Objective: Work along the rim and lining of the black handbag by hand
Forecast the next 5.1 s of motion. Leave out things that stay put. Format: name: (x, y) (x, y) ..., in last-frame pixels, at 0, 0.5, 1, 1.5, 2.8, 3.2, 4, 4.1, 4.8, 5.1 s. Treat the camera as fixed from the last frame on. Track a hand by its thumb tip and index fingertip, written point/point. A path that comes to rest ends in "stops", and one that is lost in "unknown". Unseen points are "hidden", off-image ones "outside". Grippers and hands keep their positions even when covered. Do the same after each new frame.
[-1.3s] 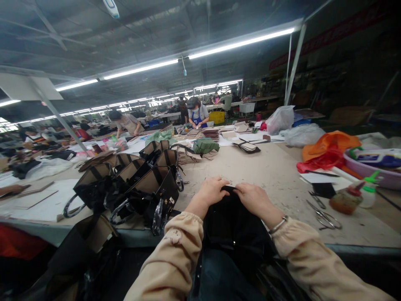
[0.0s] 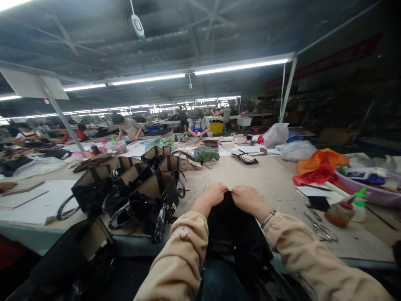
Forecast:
left hand: (225, 192)/(227, 190) (210, 207)/(210, 210) (209, 205)/(206, 207) (211, 215)/(210, 215) (222, 195)/(223, 195) (224, 194)/(224, 196) stops

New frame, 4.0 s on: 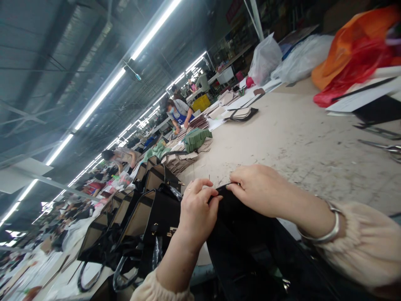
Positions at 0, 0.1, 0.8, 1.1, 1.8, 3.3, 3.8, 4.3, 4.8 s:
left hand: (217, 195)/(219, 195) (217, 195)/(220, 196) (217, 194)/(218, 198) (218, 194)/(216, 196) (214, 197)/(215, 194) (212, 188)/(212, 193) (207, 195)/(206, 193) (216, 200)/(215, 198) (224, 192)/(223, 198)
right hand: (231, 182)/(237, 188) (232, 183)/(237, 188) (233, 183)/(239, 191) (233, 183)/(239, 191) (232, 183)/(238, 190) (232, 182)/(239, 190) (233, 183)/(240, 191) (233, 184)/(240, 191) (242, 194)/(231, 184)

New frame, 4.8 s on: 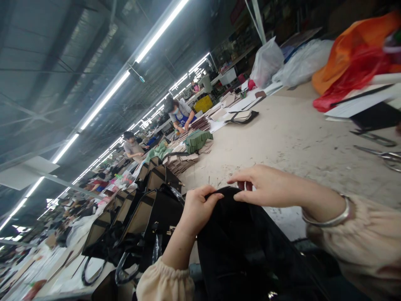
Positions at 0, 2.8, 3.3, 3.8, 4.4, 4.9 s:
black handbag: (241, 248) hidden hidden hidden (269, 230) (254, 254)

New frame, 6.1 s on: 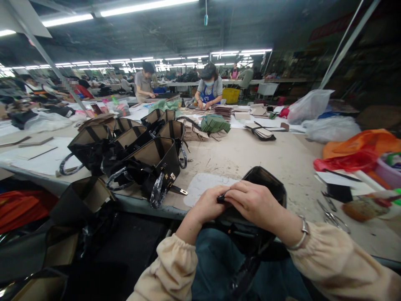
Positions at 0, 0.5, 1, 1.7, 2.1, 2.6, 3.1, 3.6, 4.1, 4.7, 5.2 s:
black handbag: (253, 212) (254, 214) (252, 211) (256, 209) (259, 211) (263, 212) (262, 212) stops
right hand: (230, 198)/(228, 199) (233, 201)/(225, 200) (231, 199)/(231, 200) (232, 195)/(233, 199) (233, 195)/(233, 197) (246, 193)/(242, 194) (244, 192)/(244, 194) (242, 189)/(243, 192) stops

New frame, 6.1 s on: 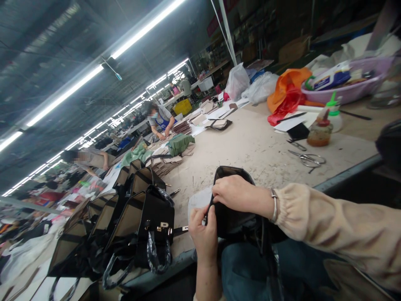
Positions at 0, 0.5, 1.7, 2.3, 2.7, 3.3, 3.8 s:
left hand: (212, 208)/(213, 208) (211, 208)/(211, 206) (212, 207)/(212, 208) (210, 205)/(211, 207) (211, 193)/(211, 203) (214, 194)/(210, 207) (215, 195)/(213, 207)
right hand: (214, 197)/(219, 196) (220, 188)/(222, 187) (219, 188)/(216, 185) (215, 186)/(217, 186) (221, 178)/(217, 178) (225, 173)/(223, 178) (226, 171)/(223, 176)

